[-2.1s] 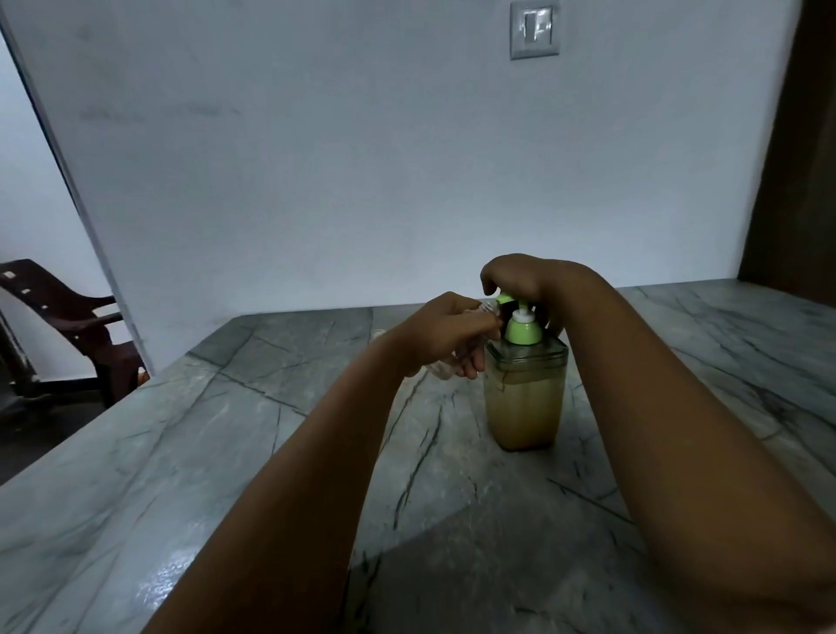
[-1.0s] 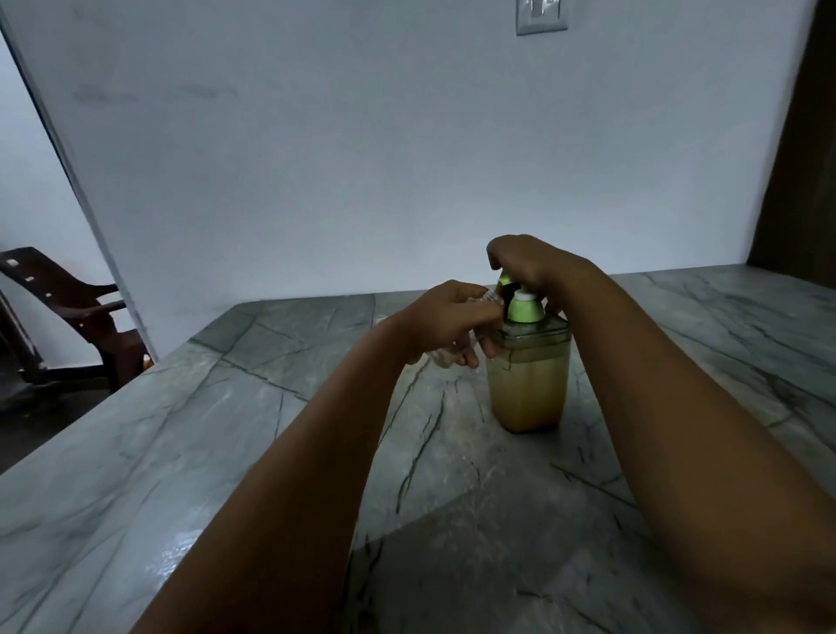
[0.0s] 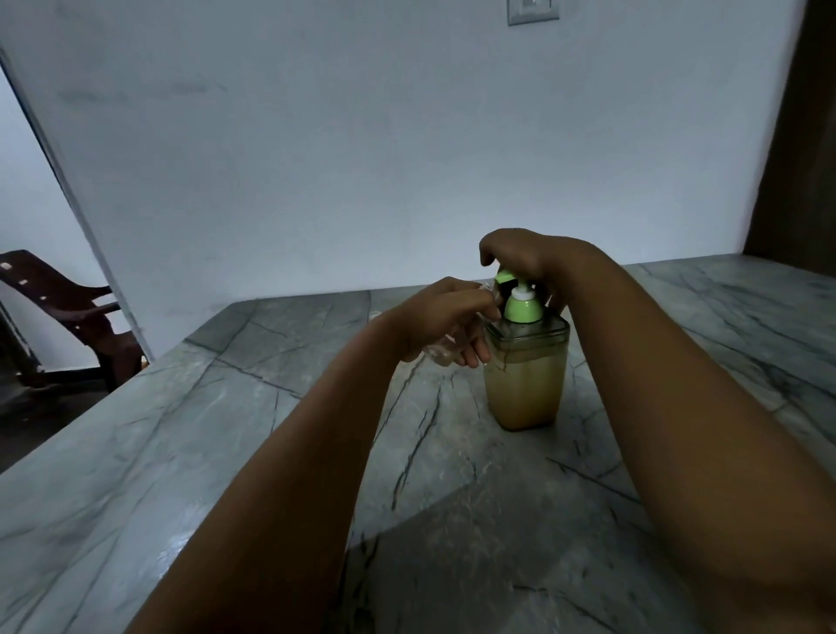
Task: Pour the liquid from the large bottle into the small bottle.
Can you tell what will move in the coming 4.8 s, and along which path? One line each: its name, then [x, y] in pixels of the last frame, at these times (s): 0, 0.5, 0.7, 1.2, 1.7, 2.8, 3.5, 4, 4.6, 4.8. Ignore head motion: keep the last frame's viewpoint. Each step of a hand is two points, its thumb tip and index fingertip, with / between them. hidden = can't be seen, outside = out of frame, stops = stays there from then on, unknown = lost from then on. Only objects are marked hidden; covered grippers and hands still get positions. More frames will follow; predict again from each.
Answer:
right hand: [490, 259]/[497, 271] [488, 255]/[491, 267] [504, 276]/[507, 269] [492, 221]/[489, 250] [505, 267]/[511, 277] [483, 272]/[501, 269] [491, 265]/[499, 270] [495, 275]/[503, 282] [497, 272]/[503, 279] [492, 251]/[493, 270]

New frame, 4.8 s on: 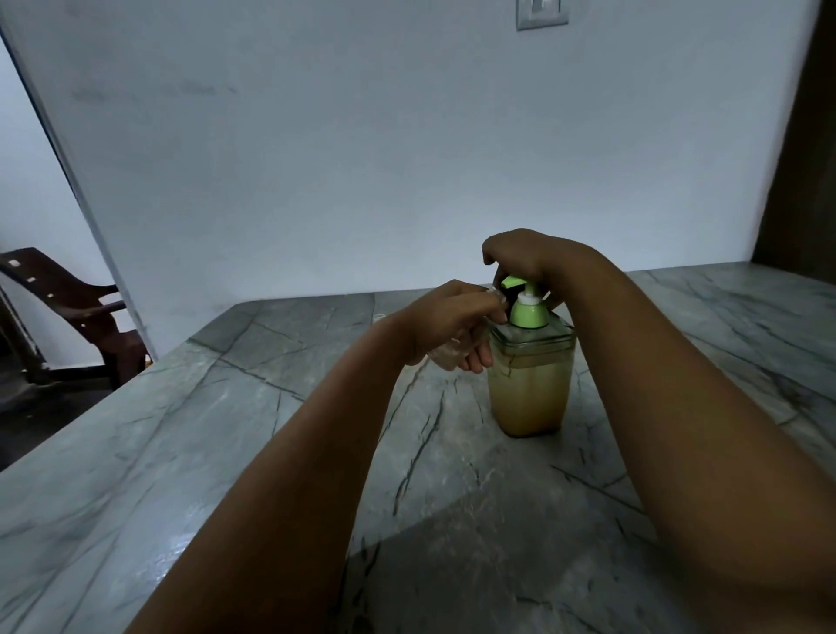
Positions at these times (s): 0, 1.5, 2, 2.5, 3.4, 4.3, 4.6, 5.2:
right hand: [498, 256]/[498, 275] [506, 255]/[510, 264] [507, 277]/[518, 292] [514, 272]/[520, 276] [508, 256]/[506, 264] [511, 265]/[517, 267] [508, 274]/[513, 280] [507, 277]/[510, 290]

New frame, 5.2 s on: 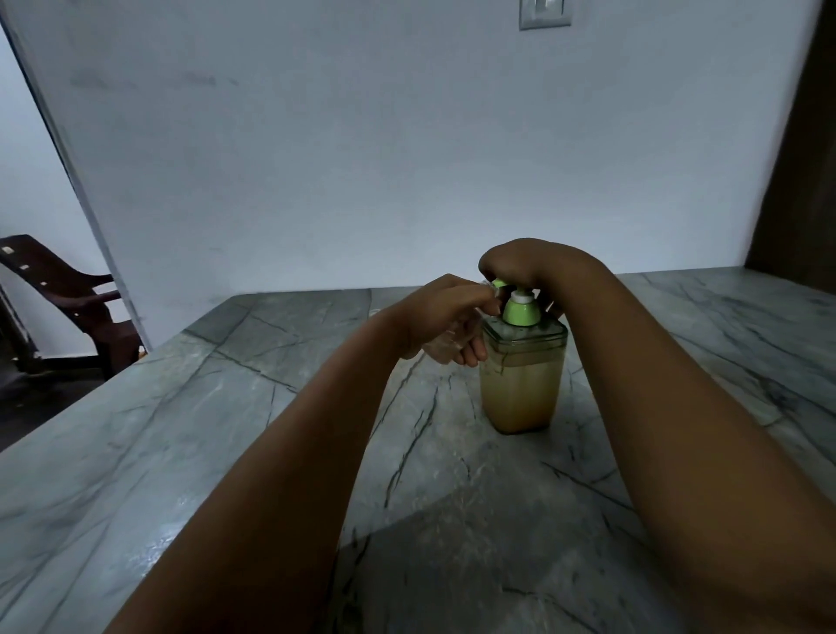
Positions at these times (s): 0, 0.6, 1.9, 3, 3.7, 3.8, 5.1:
right hand: [502, 276]/[505, 289] [500, 275]/[506, 291] [487, 252]/[493, 269] [512, 279]/[509, 264] [498, 271]/[503, 273] [491, 257]/[497, 273] [490, 280]/[496, 298]

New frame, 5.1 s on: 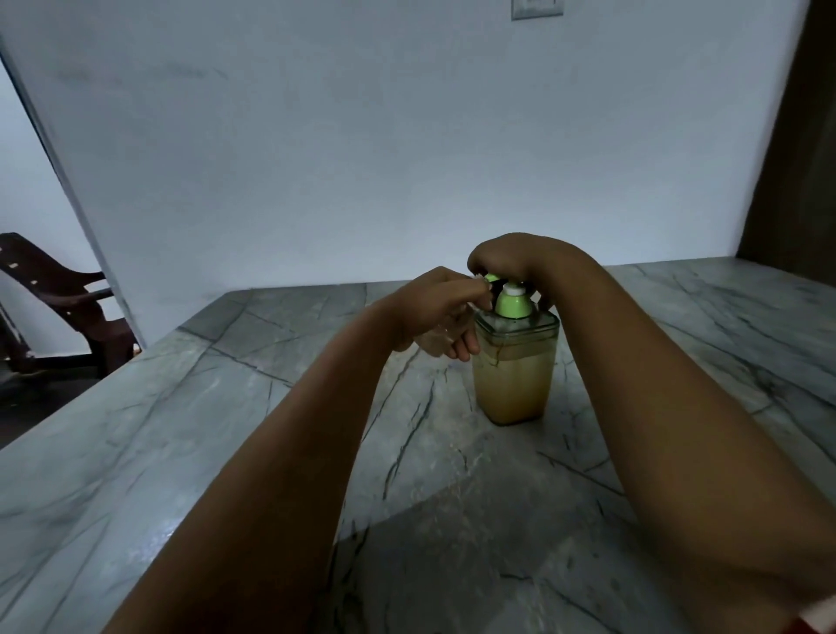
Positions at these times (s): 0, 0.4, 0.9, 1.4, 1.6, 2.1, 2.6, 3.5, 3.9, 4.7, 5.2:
right hand: [485, 273]/[491, 290] [486, 269]/[491, 281] [490, 248]/[491, 273] [483, 265]/[482, 276] [485, 256]/[492, 273] [493, 265]/[498, 271] [489, 267]/[494, 274] [495, 278]/[492, 277] [488, 247]/[486, 268] [496, 258]/[492, 278] [495, 259]/[489, 269]

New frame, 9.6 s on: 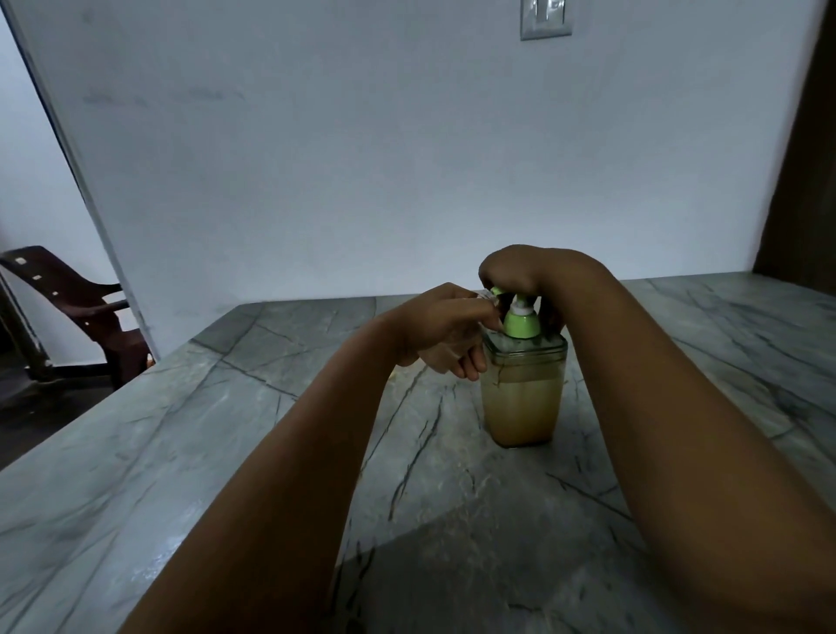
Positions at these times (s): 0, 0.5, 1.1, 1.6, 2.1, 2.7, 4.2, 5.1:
right hand: [509, 286]/[503, 296] [517, 279]/[516, 292] [501, 285]/[506, 304] [502, 281]/[506, 296] [506, 275]/[512, 278] [505, 281]/[508, 297] [492, 267]/[498, 290] [487, 274]/[496, 293]

